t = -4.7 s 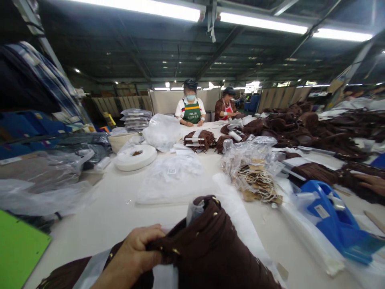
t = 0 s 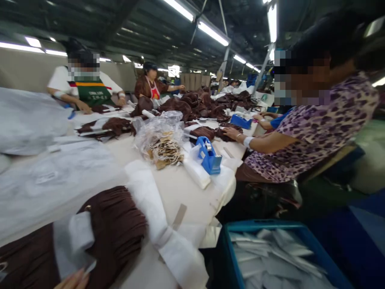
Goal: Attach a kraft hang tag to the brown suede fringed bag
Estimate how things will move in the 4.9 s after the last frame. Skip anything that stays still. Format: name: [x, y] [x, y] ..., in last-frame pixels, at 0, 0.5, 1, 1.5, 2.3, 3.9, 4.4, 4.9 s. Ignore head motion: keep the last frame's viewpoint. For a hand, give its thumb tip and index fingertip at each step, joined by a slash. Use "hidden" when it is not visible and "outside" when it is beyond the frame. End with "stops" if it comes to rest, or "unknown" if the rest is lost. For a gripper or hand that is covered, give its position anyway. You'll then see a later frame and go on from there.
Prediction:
brown suede fringed bag: hidden [89, 231] outside outside outside outside stops
translucent white wrapping strip: hidden hidden hidden hidden hidden [50, 185] [33, 179] hidden

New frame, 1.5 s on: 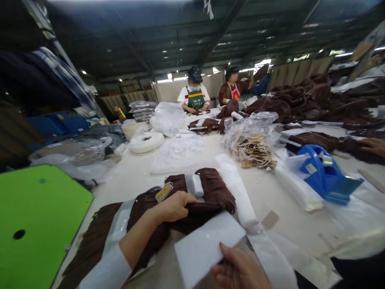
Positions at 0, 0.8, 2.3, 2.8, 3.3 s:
brown suede fringed bag: [153, 218] [155, 229] [169, 190] stops
left hand: [182, 213]/[199, 212] [190, 231]/[202, 218] [199, 192]/[202, 187] [203, 194]/[204, 190] [201, 197]/[206, 186]
right hand: [222, 245]/[223, 255] [206, 232]/[208, 250] [190, 135]/[192, 140] [184, 126]/[184, 130] unknown

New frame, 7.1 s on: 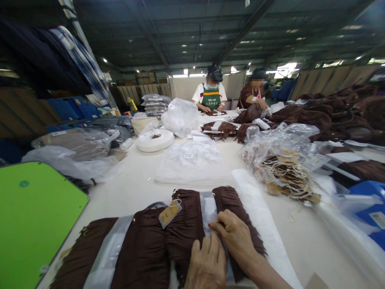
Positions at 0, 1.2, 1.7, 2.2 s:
piece of clear tape: hidden outside outside [250, 250]
right hand: [213, 221]/[219, 230] outside outside [251, 239]/[256, 254]

